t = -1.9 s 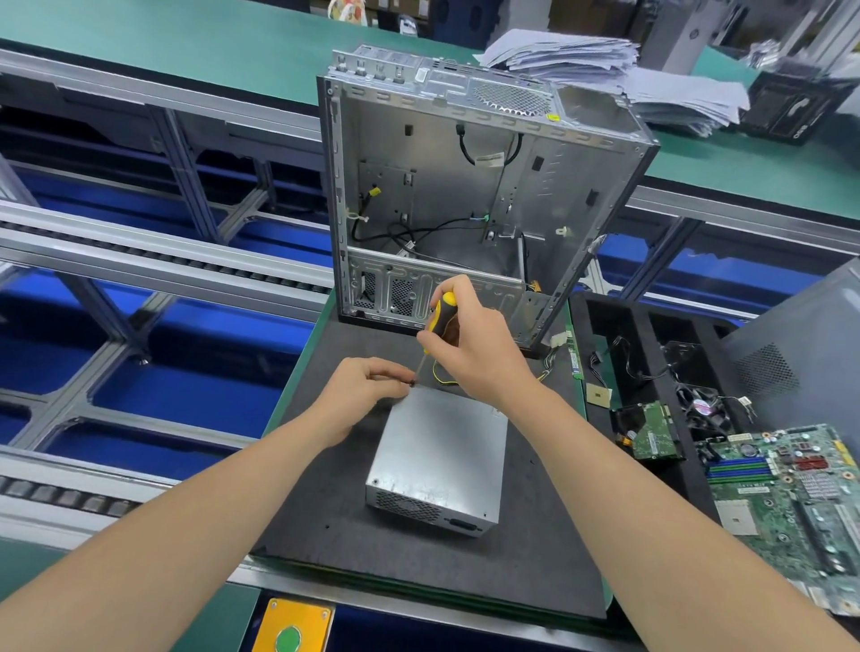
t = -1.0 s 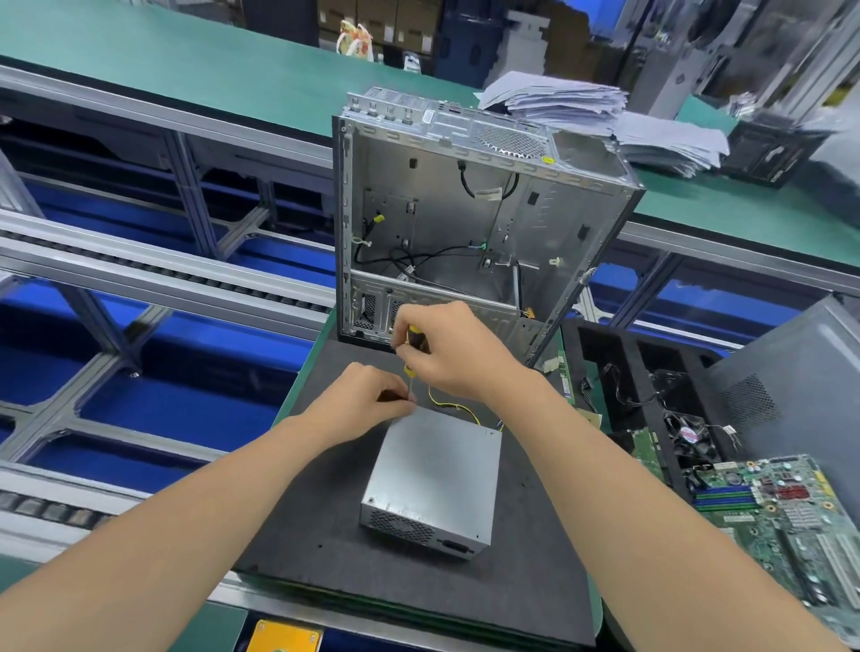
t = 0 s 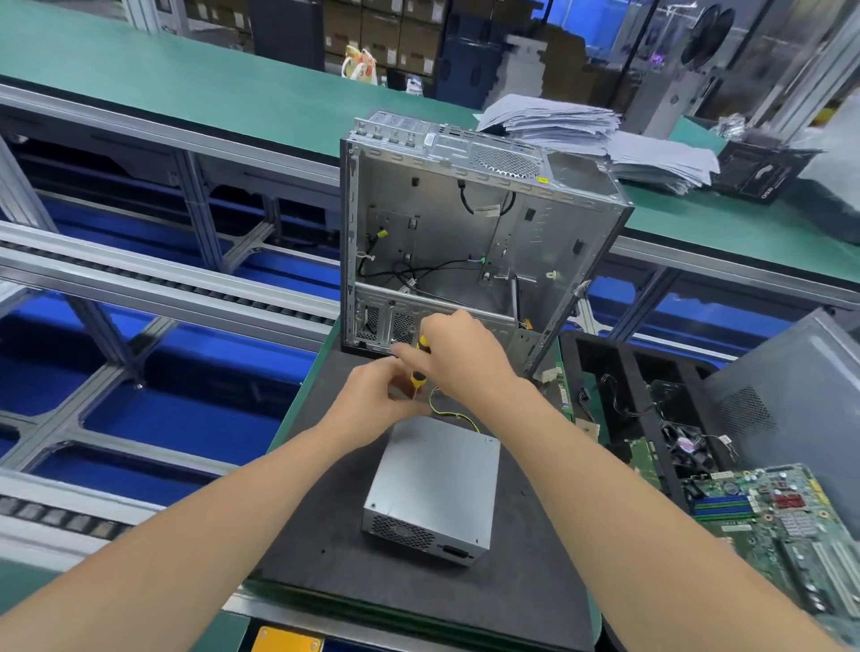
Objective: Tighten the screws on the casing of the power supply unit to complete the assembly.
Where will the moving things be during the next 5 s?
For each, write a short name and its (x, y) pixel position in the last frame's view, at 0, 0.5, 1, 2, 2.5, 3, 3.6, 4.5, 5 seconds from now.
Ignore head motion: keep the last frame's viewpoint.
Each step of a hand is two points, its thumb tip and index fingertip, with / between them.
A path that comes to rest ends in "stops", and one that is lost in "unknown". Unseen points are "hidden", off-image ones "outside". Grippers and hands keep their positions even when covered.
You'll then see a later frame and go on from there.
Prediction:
yellow and black screwdriver: (419, 372) (424, 373) (422, 373) (414, 367) (565, 421) (705, 514) (719, 524) (575, 371) (560, 369)
left hand: (425, 406)/(421, 395) (430, 405)/(426, 386) (423, 402)/(430, 378) (427, 389)/(426, 371) (525, 416)/(529, 396) (657, 584)/(658, 585) (622, 579)/(625, 576) (481, 404)/(492, 403) (481, 396)/(488, 394)
right hand: (396, 345)/(439, 355) (403, 342)/(442, 354) (402, 346)/(447, 355) (413, 348)/(404, 346) (583, 441)/(577, 417) (699, 535)/(703, 511) (716, 542)/(717, 522) (583, 357)/(591, 350) (572, 357)/(577, 349)

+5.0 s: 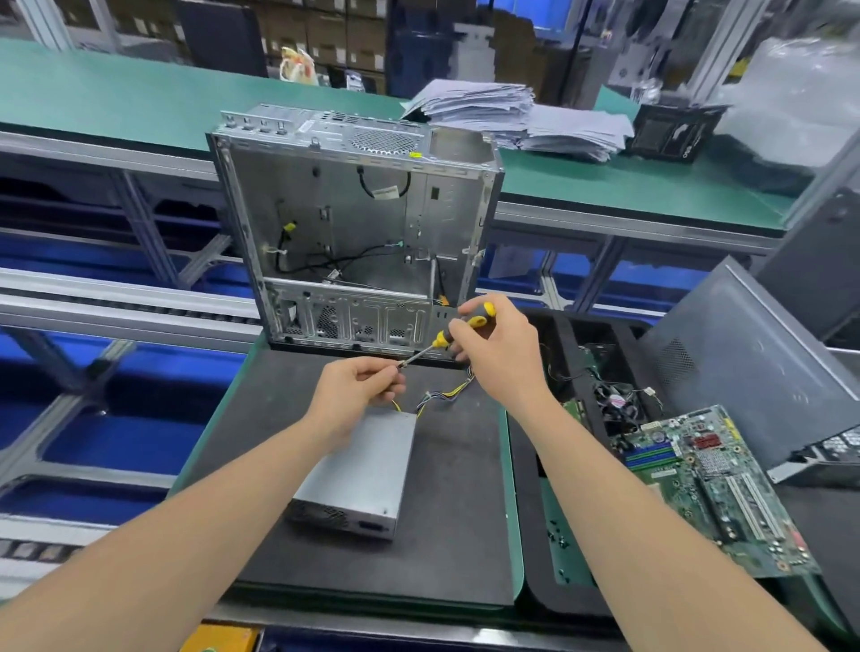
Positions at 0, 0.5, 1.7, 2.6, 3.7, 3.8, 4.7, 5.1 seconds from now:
yellow and black screwdriver: (447, 336) (449, 337) (448, 353) (429, 369) (404, 366) (407, 370) (416, 373) (418, 375)
small screw: (399, 364) (407, 366) (420, 396) (412, 413) hidden hidden hidden hidden
left hand: (390, 374)/(397, 370) (397, 373)/(409, 375) (411, 396)/(418, 398) (372, 406)/(404, 409) (404, 416)/(409, 414) (408, 416)/(413, 411) (417, 418)/(415, 409) (416, 416)/(415, 408)
right hand: (458, 323)/(462, 315) (457, 326)/(460, 318) (446, 337)/(453, 333) (424, 355)/(429, 353) (394, 363)/(396, 354) (393, 354)/(416, 352) (393, 352)/(434, 357) (403, 344)/(440, 353)

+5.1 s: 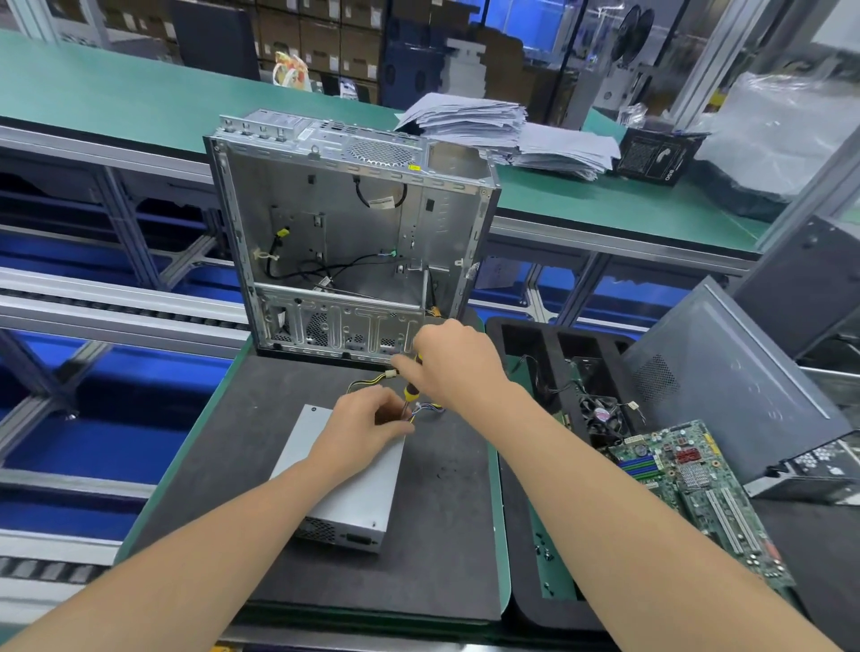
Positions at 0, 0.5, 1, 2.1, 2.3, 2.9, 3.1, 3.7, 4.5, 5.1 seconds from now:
yellow and black screwdriver: (411, 387) (405, 388) (390, 385) (575, 416) (575, 427) (575, 445) (610, 466) (629, 490) (452, 357) (329, 388)
left hand: (407, 427)/(406, 420) (398, 428)/(403, 426) (393, 423)/(400, 425) (406, 428)/(405, 423) (409, 430)/(408, 410) (529, 462)/(529, 460) (547, 520)/(552, 528) (540, 556)/(544, 557) (375, 418)/(376, 417) (291, 445)/(291, 440)
right hand: (397, 355)/(434, 366) (383, 360)/(413, 371) (396, 376)/(378, 367) (584, 414)/(603, 419) (588, 426)/(601, 428) (584, 444)/(598, 444) (598, 470)/(608, 465) (616, 490)/(627, 485) (464, 330)/(469, 347) (334, 355)/(346, 372)

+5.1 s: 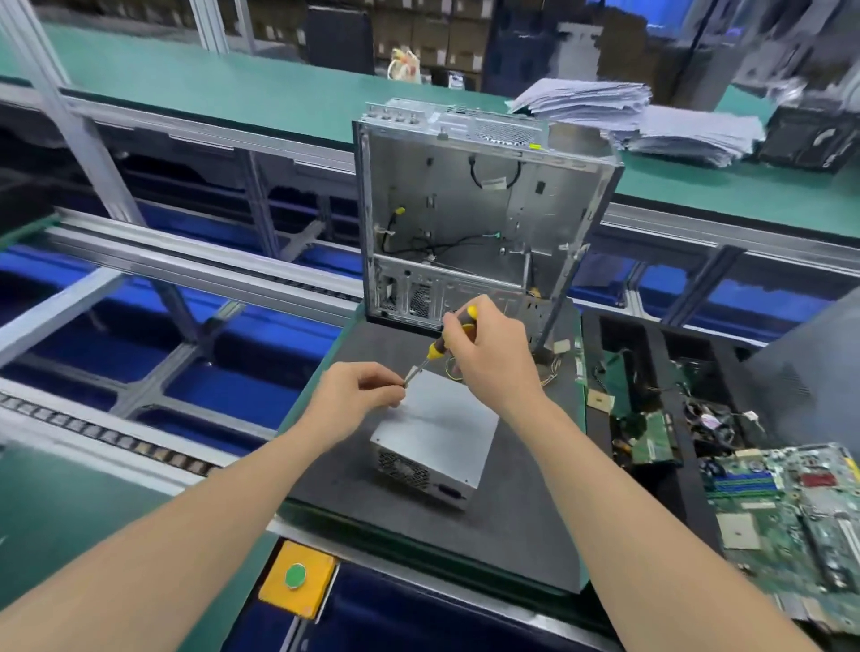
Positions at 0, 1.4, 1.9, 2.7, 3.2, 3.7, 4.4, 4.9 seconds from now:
yellow and black screwdriver: (442, 344) (375, 395) (371, 393) (372, 393) (368, 393) (370, 393) (366, 392) (456, 359)
small screw: (406, 382) (385, 440) hidden hidden hidden hidden (376, 436) (381, 439)
left hand: (399, 395)/(401, 389) (370, 451)/(382, 434) (378, 427)/(386, 423) (382, 419)/(388, 415) (382, 426)/(390, 419) (383, 429)/(389, 412) (386, 424)/(388, 410) (449, 374)/(437, 358)
right hand: (449, 315)/(458, 332) (363, 380)/(386, 378) (375, 383)/(363, 372) (365, 376)/(366, 374) (373, 380)/(366, 372) (361, 364)/(389, 359) (356, 366)/(376, 351) (462, 357)/(468, 352)

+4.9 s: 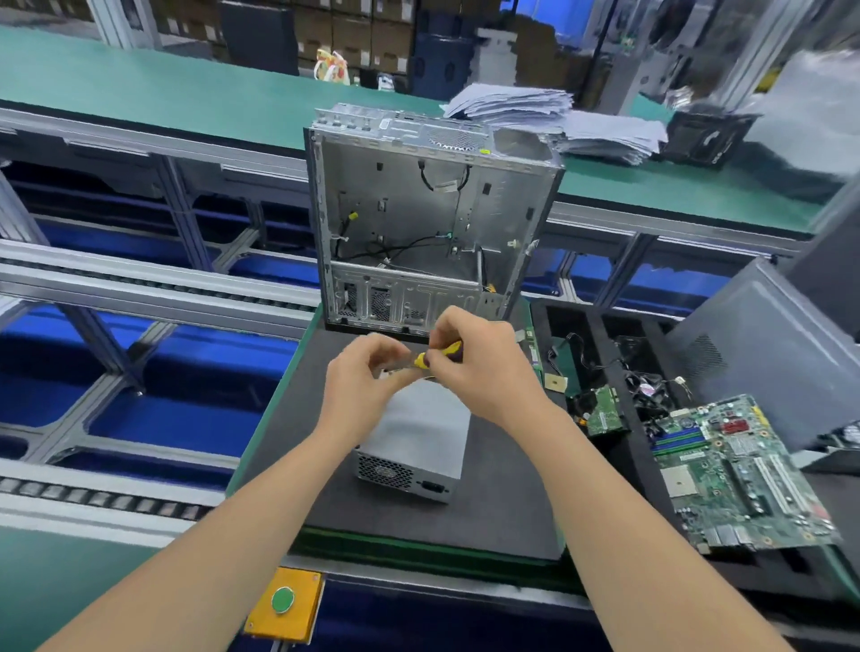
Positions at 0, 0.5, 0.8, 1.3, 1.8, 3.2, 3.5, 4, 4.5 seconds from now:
yellow and black screwdriver: (429, 358) (631, 437) (641, 456) (651, 446) (652, 440) (651, 445) (654, 436) (652, 405) (671, 424)
left hand: (420, 373)/(407, 359) (604, 474)/(605, 478) (597, 506)/(597, 510) (588, 500)/(588, 493) (587, 509)/(592, 509) (579, 524)/(581, 532) (600, 524)/(600, 512) (602, 470)/(601, 462) (576, 470)/(579, 468)
right hand: (434, 355)/(439, 349) (652, 453)/(643, 443) (657, 474)/(657, 465) (663, 460)/(666, 453) (662, 452)/(669, 446) (659, 453)/(664, 450) (662, 443)/(667, 439) (653, 399)/(661, 402) (670, 421)/(679, 424)

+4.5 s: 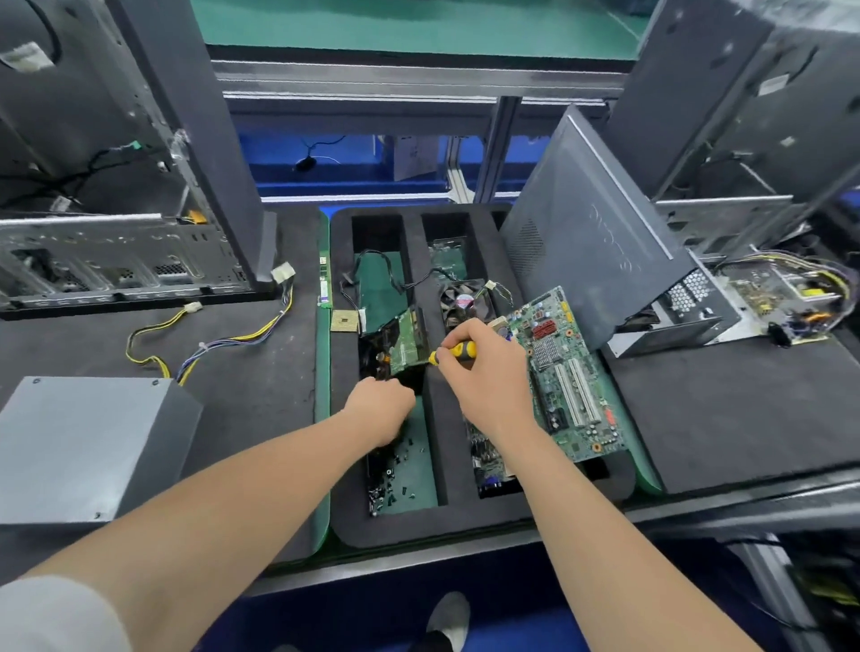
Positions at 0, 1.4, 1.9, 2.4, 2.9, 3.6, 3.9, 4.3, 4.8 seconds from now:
yellow and black screwdriver: (442, 355) (191, 269) outside outside outside (6, 453) outside outside outside
small screw: hidden (162, 304) outside outside (26, 394) (44, 530) hidden hidden hidden
left hand: (381, 417)/(388, 412) (143, 318)/(129, 305) outside outside (25, 403)/outside (80, 521)/(67, 479) (83, 517)/(89, 481) (63, 521)/(70, 492) (71, 515)/(86, 479)
right hand: (443, 351)/(450, 354) (204, 241)/(210, 249) outside outside outside outside/(18, 420) outside/(3, 450) outside/(9, 445) outside/(4, 447)

